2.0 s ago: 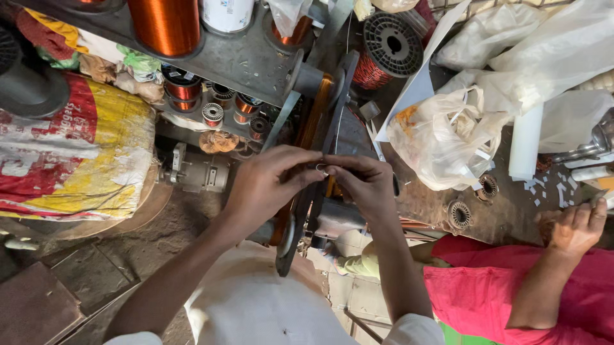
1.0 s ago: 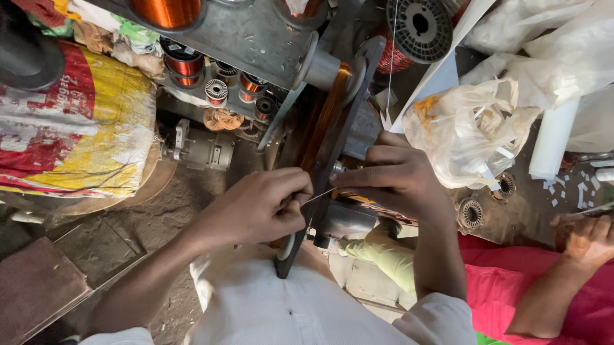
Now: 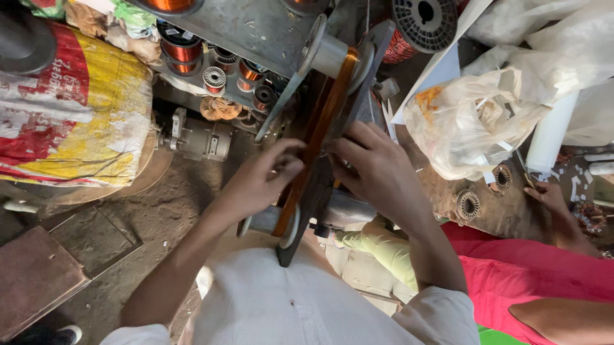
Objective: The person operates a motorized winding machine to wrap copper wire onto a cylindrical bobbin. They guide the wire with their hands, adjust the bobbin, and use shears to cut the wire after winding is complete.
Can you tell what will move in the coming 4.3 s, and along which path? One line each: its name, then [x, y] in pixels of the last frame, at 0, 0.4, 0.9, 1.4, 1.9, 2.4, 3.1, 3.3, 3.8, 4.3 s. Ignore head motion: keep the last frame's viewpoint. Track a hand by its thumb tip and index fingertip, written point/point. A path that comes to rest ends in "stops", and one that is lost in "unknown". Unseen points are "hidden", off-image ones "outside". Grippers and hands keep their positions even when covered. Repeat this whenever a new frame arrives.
white tying string: [324, 155] [318, 163] [305, 158] [318, 145] [323, 154] [314, 155] [313, 163] [314, 154] [319, 162] [329, 161]
left hand: [300, 170]/[302, 146] [298, 172]/[305, 155] [281, 166]/[276, 161] [308, 153]/[312, 139] [321, 160]/[313, 149] [301, 159]/[301, 148] [308, 171]/[308, 161] [305, 166]/[303, 156] [317, 170]/[314, 162] [322, 167]/[321, 153]
right hand: [331, 163]/[329, 147] [329, 172]/[324, 157] [332, 172]/[328, 152] [328, 169]/[326, 149] [328, 157]/[328, 143] [324, 166]/[322, 153] [324, 164]/[317, 137] [330, 166]/[327, 147] [324, 176]/[324, 158] [329, 169]/[334, 160]

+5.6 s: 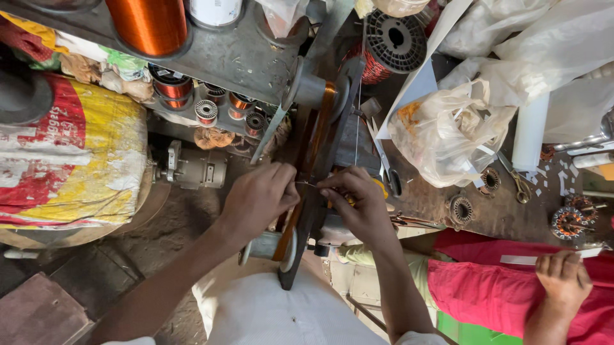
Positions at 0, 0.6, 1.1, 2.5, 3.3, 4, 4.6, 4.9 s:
black-handled scissors: [385, 163] [391, 160] [379, 157] [314, 291] [276, 233] [461, 196] [390, 151] [417, 191]
white tying string: [307, 183] [310, 178] [312, 175] [303, 187] [305, 181] [409, 150] hidden hidden
left hand: [299, 193]/[291, 177] [296, 194]/[302, 172] [294, 187]/[297, 175] [277, 204]/[268, 193] [274, 200]/[264, 199] [429, 199]/[429, 191] [420, 214]/[423, 207] [341, 122]/[334, 98]
right hand: [324, 191]/[321, 182] [396, 147]/[399, 141] [373, 174]/[383, 165] [298, 344]/[287, 324] [266, 278]/[252, 265] [430, 225]/[444, 201] [388, 161]/[391, 151] [393, 69]/[354, 73]

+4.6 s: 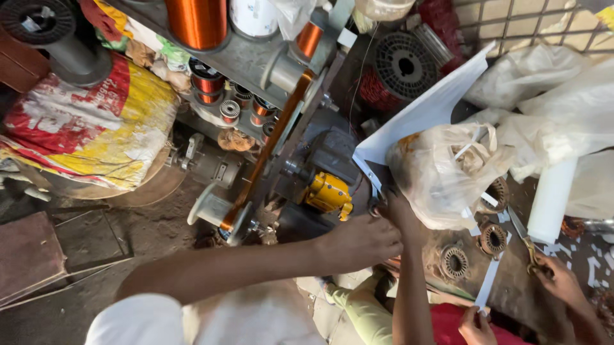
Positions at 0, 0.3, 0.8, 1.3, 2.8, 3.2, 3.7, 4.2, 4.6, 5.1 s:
winding arm with two bobbins and copper coil: [272, 156] [275, 172] [277, 164] [273, 177] [286, 179] [288, 189] [284, 217] [281, 223] [274, 228] [267, 236]
black-handled scissors: [375, 187] [374, 212] stops
left hand: [381, 249]/[387, 243] [297, 118]/[292, 94] [308, 181]/[266, 134] [299, 201]/[262, 168] [266, 187]/[259, 170] [199, 209]/[238, 209] [291, 274]/[248, 241] [291, 267]/[253, 248] [292, 283]/[248, 254] [281, 291]/[246, 265]
right hand: [380, 203]/[386, 196] [379, 102]/[348, 103] [367, 114]/[300, 108] [344, 136]/[301, 134] [368, 91]/[345, 86] [261, 256]/[255, 239] [290, 238]/[267, 222] [289, 227]/[273, 219] [250, 277]/[252, 237] [226, 286]/[236, 263]

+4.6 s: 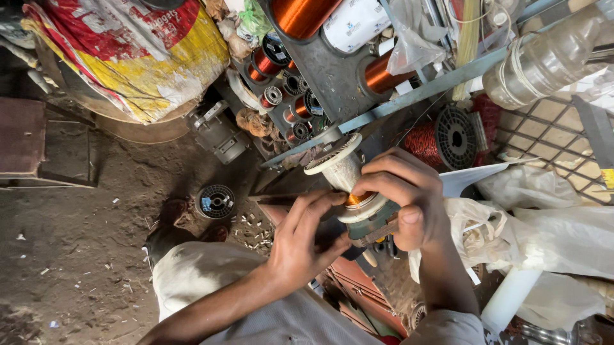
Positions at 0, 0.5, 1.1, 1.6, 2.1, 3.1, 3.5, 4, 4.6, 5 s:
winding arm with two bobbins and copper coil: [353, 190] [340, 194] [368, 178] [356, 183] [360, 173] [346, 171] [347, 168] [354, 169] [354, 165] [361, 183]
yellow crank handle: [382, 240] [382, 240] [382, 240] [382, 240] [382, 240] [372, 237] [373, 235] [378, 236] [375, 242] [382, 253]
left hand: [347, 242]/[337, 199] [331, 245]/[325, 208] [290, 242]/[298, 223] [273, 225]/[275, 228] [265, 223]/[266, 226] [268, 211]/[266, 214] [263, 225]/[260, 228] [256, 227]/[254, 232] [247, 224]/[244, 228] [247, 221]/[246, 226]
right hand: [408, 206]/[361, 184] [365, 208]/[347, 198] [307, 257]/[350, 241] [298, 227]/[308, 219] [305, 235]/[304, 216] [360, 250]/[367, 241] [361, 241]/[365, 243] [361, 248]/[365, 246] [365, 253]/[367, 253] [376, 271]/[383, 264]

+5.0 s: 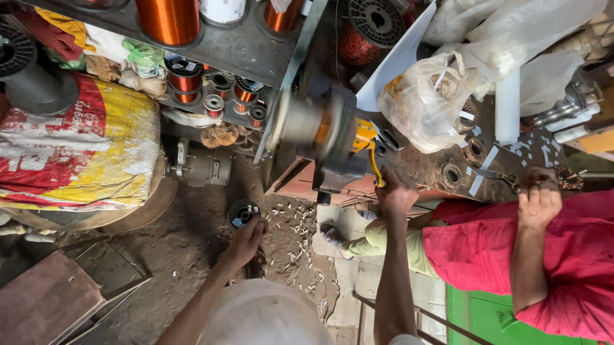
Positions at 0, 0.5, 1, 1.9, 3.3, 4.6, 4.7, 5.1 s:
winding arm with two bobbins and copper coil: [319, 125] [325, 118] [310, 126] [312, 115] [305, 119] [307, 118] [309, 116] [317, 122]
yellow crank handle: [374, 165] [383, 149] [381, 133] [381, 169] [388, 157] [388, 125] [381, 124] [374, 156]
left hand: [262, 223]/[265, 227] [264, 217]/[268, 221] [263, 229]/[264, 232] [260, 247]/[263, 251] stops
right hand: [381, 180]/[382, 171] [409, 132]/[408, 149] [388, 122]/[392, 121] [395, 175]/[393, 177] [415, 139]/[411, 157] [396, 117]/[398, 115] [384, 123]/[386, 118] [381, 165]/[378, 164]

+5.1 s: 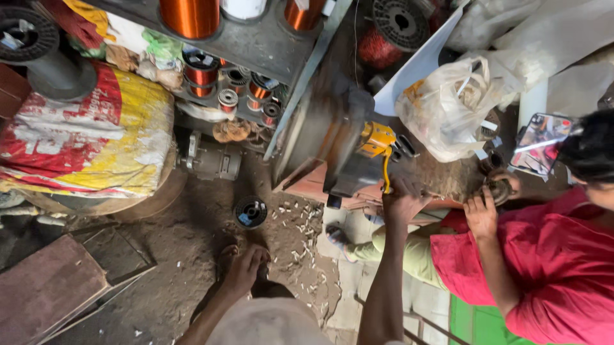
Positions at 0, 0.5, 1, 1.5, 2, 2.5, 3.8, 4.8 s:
winding arm with two bobbins and copper coil: [331, 132] [330, 123] [324, 119] [332, 139] [322, 119] [340, 122] [328, 133] [328, 113]
yellow crank handle: [387, 171] [399, 140] [388, 181] [400, 138] [389, 180] [397, 141] [383, 173] [387, 173]
right hand: [393, 181]/[391, 179] [408, 133]/[410, 130] [393, 191]/[394, 190] [407, 130]/[409, 128] [398, 187]/[396, 189] [402, 135]/[404, 133] [386, 183]/[386, 183] [394, 184]/[392, 182]

